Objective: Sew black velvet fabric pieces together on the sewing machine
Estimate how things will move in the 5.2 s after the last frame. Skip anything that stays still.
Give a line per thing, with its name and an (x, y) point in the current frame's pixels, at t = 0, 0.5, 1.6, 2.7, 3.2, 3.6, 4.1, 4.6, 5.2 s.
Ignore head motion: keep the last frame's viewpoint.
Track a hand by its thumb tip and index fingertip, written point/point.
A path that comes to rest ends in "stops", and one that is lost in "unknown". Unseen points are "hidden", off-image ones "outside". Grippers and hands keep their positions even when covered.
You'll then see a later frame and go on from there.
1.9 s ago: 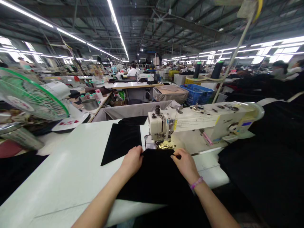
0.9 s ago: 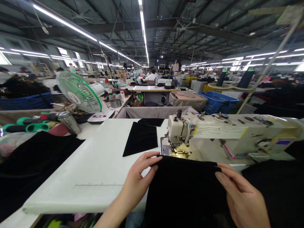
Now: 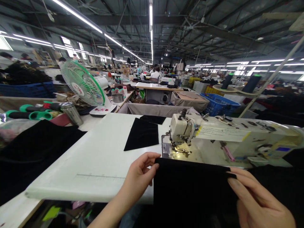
black velvet fabric piece: (194, 195) (191, 189) (193, 179) (190, 174) (195, 171) (175, 168) (161, 175) (163, 167) (162, 155)
left hand: (161, 165)/(159, 157) (156, 163)/(157, 163) (160, 161)/(158, 163) (157, 153)/(147, 154) unknown
right hand: (227, 181)/(229, 180) (224, 172)/(226, 172) (226, 171)/(225, 167) (217, 164)/(214, 163) (214, 161)/(213, 161) (200, 179)/(202, 174) (189, 201)/(180, 198) (189, 194)/(181, 191) (186, 186)/(178, 181)

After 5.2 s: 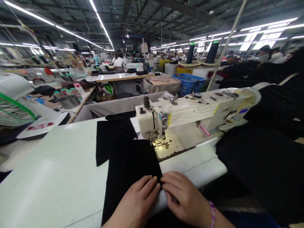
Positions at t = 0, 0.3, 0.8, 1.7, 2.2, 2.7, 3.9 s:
black velvet fabric piece: (129, 172) (128, 156) (125, 135) (116, 138) (114, 140) (110, 147) (110, 147)
black velvet fabric piece: (264, 171) (264, 171) (264, 171) (254, 155) (250, 182) (167, 213) (153, 195)
left hand: (151, 203)/(162, 189) (147, 180)/(157, 173) (146, 154)/(152, 150) (132, 154)/(136, 144) (138, 159)/(141, 151) (133, 168)/(141, 165) unknown
right hand: (170, 192)/(159, 191) (164, 175)/(155, 175) (157, 154)/(152, 153) (246, 163)/(249, 169) (259, 171)/(262, 176) unknown

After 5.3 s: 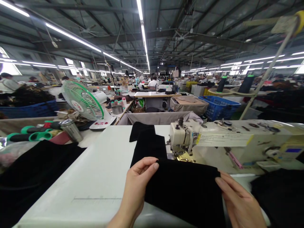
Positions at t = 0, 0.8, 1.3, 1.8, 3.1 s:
black velvet fabric piece: (185, 190) (181, 189) (179, 181) (156, 189) (164, 189)
left hand: (159, 164)/(156, 162) (155, 164)/(146, 163) unknown
right hand: (218, 179)/(216, 173) (217, 177)/(215, 173) (214, 171)/(216, 174) outside/(192, 225) (199, 220)/(186, 212)

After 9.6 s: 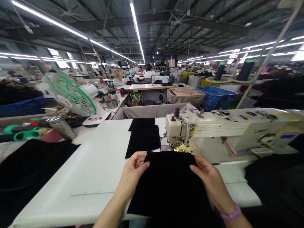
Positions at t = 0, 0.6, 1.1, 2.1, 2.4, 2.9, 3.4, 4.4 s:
black velvet fabric piece: (169, 187) (173, 191) (174, 194) (154, 183) (156, 191) (157, 184) (163, 181) (155, 140)
left hand: (150, 161)/(148, 158) (146, 164)/(145, 162) (145, 162)/(142, 162) (148, 145)/(142, 145) (166, 152)/(168, 153) (171, 148)/(169, 147) unknown
right hand: (190, 164)/(189, 159) (205, 169)/(204, 164) (204, 170)/(204, 166) (195, 201)/(195, 196) (191, 220)/(182, 219) (193, 205)/(186, 208) (193, 205)/(184, 205) (178, 158)/(176, 160)

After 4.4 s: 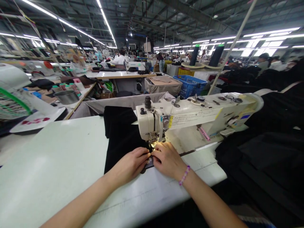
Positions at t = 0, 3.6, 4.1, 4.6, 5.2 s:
black velvet fabric piece: (124, 142) (110, 142) stops
black velvet fabric piece: (266, 172) outside (138, 128) (144, 206) (145, 189)
right hand: (155, 156)/(153, 159) outside unknown

